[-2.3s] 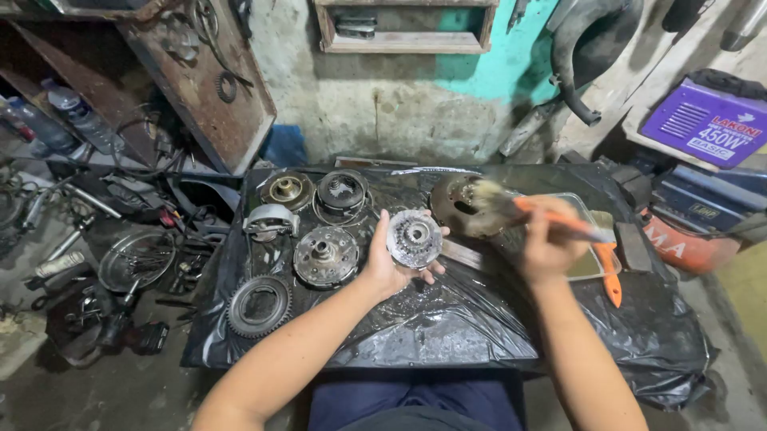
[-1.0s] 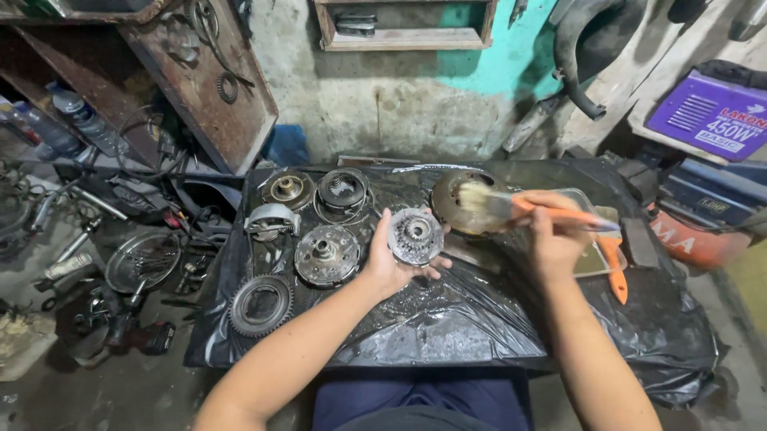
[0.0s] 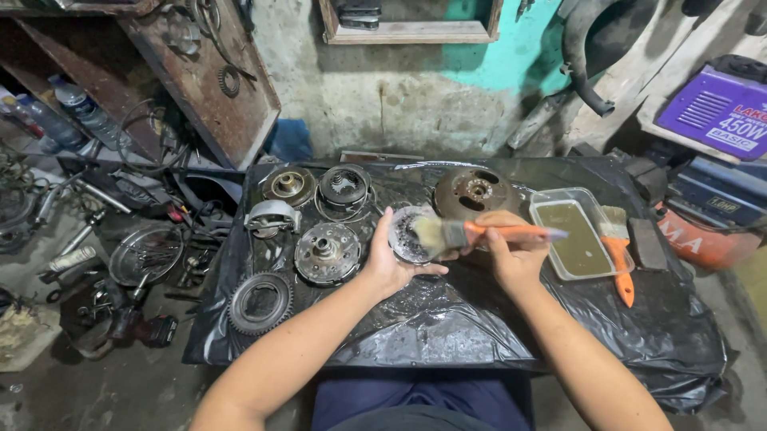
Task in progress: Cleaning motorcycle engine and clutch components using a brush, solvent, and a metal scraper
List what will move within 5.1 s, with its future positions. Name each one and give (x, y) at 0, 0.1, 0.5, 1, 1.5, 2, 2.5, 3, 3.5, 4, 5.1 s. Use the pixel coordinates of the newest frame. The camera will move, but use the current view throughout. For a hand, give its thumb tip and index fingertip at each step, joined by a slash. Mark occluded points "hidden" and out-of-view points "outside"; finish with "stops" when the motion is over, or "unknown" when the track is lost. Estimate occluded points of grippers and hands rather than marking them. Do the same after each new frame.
round silver clutch hub with gear: (411, 235) (413, 233) (414, 233) (421, 242) (420, 242) (412, 236) (405, 230) (406, 233) (417, 233) (421, 247) (415, 240)
orange-handled paintbrush: (485, 232) (484, 237) (493, 213) (489, 215) (495, 215) (487, 234) (465, 255) (484, 235) (449, 270) (462, 251) (478, 249)
left hand: (389, 206)/(427, 216) (389, 204)/(432, 212) (387, 204)/(430, 214) (401, 208)/(438, 216) (396, 212)/(434, 211) (385, 210)/(426, 205) (374, 205)/(413, 199) (374, 207)/(415, 200) (385, 211)/(425, 202) (391, 213)/(440, 211) (384, 209)/(431, 209)
right hand: (485, 228)/(484, 226) (478, 232)/(479, 232) (487, 207)/(487, 211) (486, 212)/(483, 215) (493, 214)/(492, 218) (484, 222)/(483, 233) (452, 261)/(454, 260) (465, 235)/(469, 234) (431, 274)/(432, 261) (443, 254)/(441, 245) (468, 247)/(468, 246)

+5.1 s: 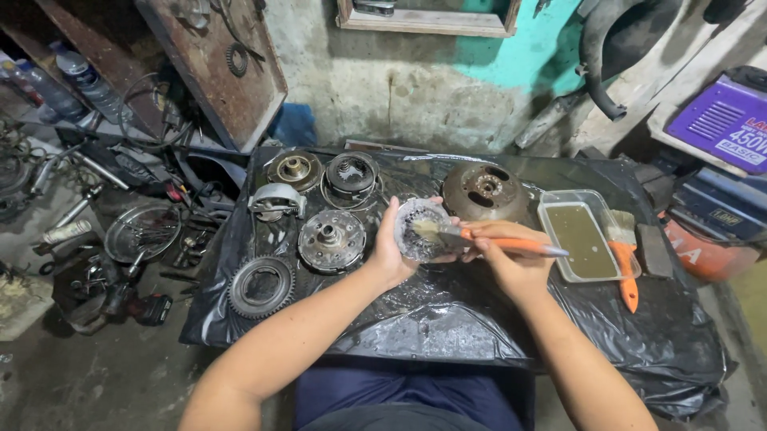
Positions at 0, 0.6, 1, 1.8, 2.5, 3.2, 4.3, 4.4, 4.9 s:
orange-handled paintbrush: (487, 241) (487, 236) (501, 225) (501, 228) (494, 243) (484, 242) (490, 241) (490, 241) (486, 249)
right hand: (477, 238)/(476, 237) (480, 235)/(479, 234) (488, 228)/(486, 224) (487, 222)/(487, 223) (482, 240)/(479, 242) (467, 241)/(468, 235) (473, 233)/(476, 227) (472, 235)/(475, 229) (467, 251)/(471, 243)

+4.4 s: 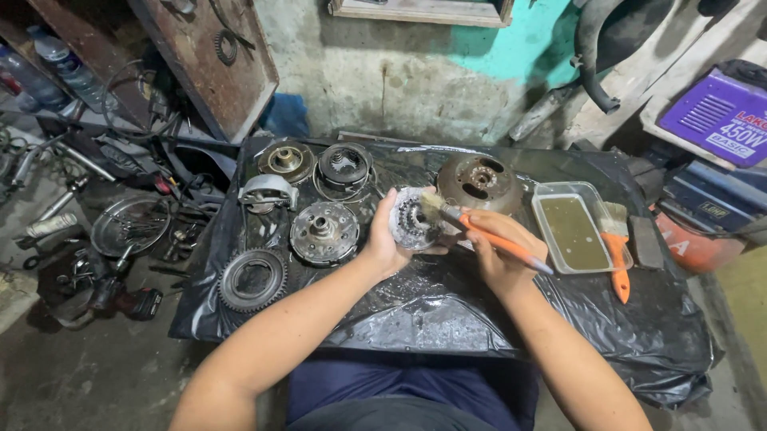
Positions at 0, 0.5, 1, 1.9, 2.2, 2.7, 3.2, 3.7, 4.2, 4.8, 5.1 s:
orange-handled paintbrush: (483, 233) (479, 242) (473, 248) (479, 241) (486, 235) (478, 251) (487, 235) (492, 231) (493, 234) (490, 233) (486, 238)
left hand: (393, 189)/(432, 188) (395, 189)/(435, 189) (393, 189)/(434, 189) (396, 192)/(434, 192) (398, 192)/(436, 193) (396, 194)/(434, 195) (396, 195)/(433, 195) (393, 191)/(438, 194) (390, 187)/(432, 191) (403, 194)/(435, 193) (410, 196)/(437, 191)
right hand: (466, 228)/(468, 221) (460, 244)/(464, 236) (449, 246)/(455, 239) (458, 236)/(459, 232) (469, 230)/(470, 227) (462, 244)/(462, 244) (468, 233)/(467, 228) (474, 223)/(476, 228) (479, 217)/(482, 227) (474, 229)/(479, 228) (468, 234)/(474, 230)

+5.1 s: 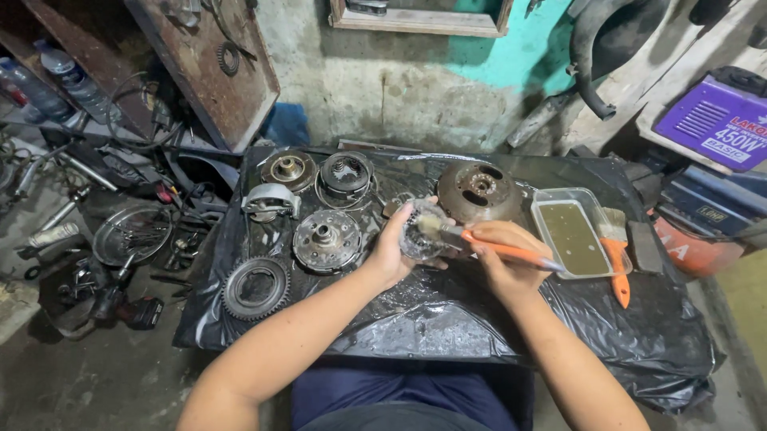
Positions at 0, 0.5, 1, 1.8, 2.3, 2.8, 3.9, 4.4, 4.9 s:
round silver clutch hub with gear: (423, 231) (414, 222) (413, 220) (411, 221) (416, 240) (420, 236) (416, 228) stops
orange-handled paintbrush: (487, 245) (518, 205) (452, 216) stops
flat wooden wire brush: (463, 250) (463, 250) (463, 250) (469, 233) (418, 216) (446, 214) (409, 258) (407, 248) (407, 250)
left hand: (411, 204)/(438, 199) (393, 198)/(424, 199) (389, 195)/(421, 198) (395, 187)/(415, 208) (381, 202)/(414, 199) (402, 195)/(416, 216) (398, 197)/(408, 220) (402, 195)/(413, 225) (410, 197)/(420, 222)
right hand: (468, 241)/(474, 237) (501, 207)/(508, 198) (479, 223)/(490, 217) (486, 259)/(508, 241) (450, 215)/(463, 223) (478, 206)/(484, 215) (442, 238)/(459, 240) (445, 232)/(454, 232) (445, 234)/(462, 238)

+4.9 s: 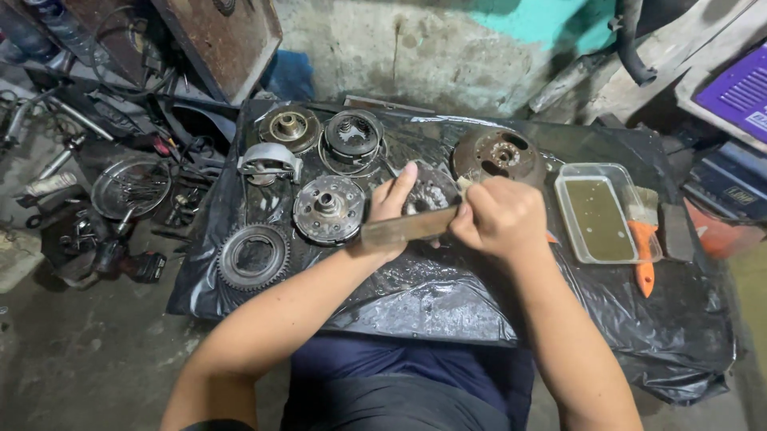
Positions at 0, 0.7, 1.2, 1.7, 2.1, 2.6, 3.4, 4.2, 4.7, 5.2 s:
flat wooden wire brush: (419, 225) (454, 211) (449, 210) (454, 204) (457, 200) (440, 211) (439, 214) (421, 211) stops
right hand: (461, 206)/(478, 211) (492, 195)/(518, 199) (491, 192)/(512, 199) (497, 187)/(519, 195) (495, 185)/(520, 189) (480, 187)/(506, 201) (477, 187)/(495, 200) (459, 187)/(477, 199) stops

